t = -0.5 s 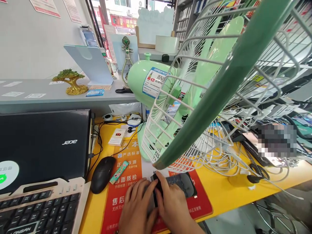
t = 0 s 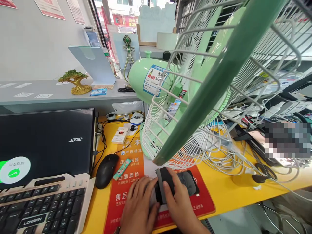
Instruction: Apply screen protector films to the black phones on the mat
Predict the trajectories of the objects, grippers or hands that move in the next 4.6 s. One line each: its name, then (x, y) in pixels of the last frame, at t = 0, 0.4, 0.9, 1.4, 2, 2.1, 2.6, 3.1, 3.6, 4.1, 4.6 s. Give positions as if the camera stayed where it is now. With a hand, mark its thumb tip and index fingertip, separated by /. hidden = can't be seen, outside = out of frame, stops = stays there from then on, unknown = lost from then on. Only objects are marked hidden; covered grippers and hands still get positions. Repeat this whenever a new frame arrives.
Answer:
black and grey squeegee: (165, 182) (162, 183) (186, 184) (196, 181) (161, 185) (175, 180) (155, 182) (186, 174) (190, 174) (211, 172) (211, 174)
left hand: (151, 199)/(157, 180) (151, 201)/(158, 188) (154, 200)/(159, 189) (154, 199)/(158, 189) (154, 200)/(157, 191) (154, 199)/(157, 192) (154, 200)/(157, 193) (155, 198)/(156, 193) (155, 199)/(156, 193) (156, 200)/(157, 193) (182, 197)/(185, 187)
right hand: (167, 183)/(165, 168) (167, 185)/(162, 171) (186, 178)/(183, 167) (196, 176)/(195, 166) (167, 184)/(163, 172) (178, 179)/(175, 168) (160, 188)/(155, 173) (187, 176)/(185, 165) (194, 178)/(190, 168) (214, 174)/(214, 164) (208, 192)/(202, 187)

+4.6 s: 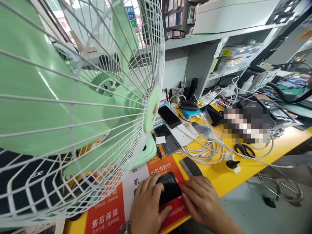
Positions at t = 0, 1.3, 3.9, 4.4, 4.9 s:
black phone: (163, 189) (161, 190) (162, 182) hidden hidden
white wiping tissue: (231, 159) (231, 159) hidden hidden (169, 183)
right hand: (186, 191)/(181, 187) (184, 199)/(180, 196) (239, 167)/(234, 163) unknown

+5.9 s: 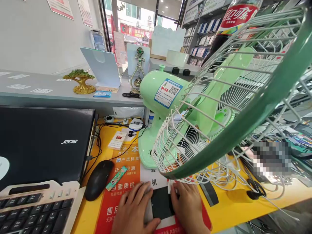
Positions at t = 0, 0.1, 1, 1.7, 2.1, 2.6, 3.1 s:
black phone: (165, 201) (178, 195) (170, 200) (171, 200) (172, 199) (165, 204) (170, 202)
white wiping tissue: (171, 187) (154, 195) (182, 190) (189, 195) (163, 213) (172, 192) (186, 186)
right hand: (173, 186)/(171, 194) (164, 190)/(161, 198) (184, 189)/(185, 198) (191, 195)/(191, 201) (168, 211)/(166, 216) (175, 194)/(173, 200) (189, 185)/(189, 194)

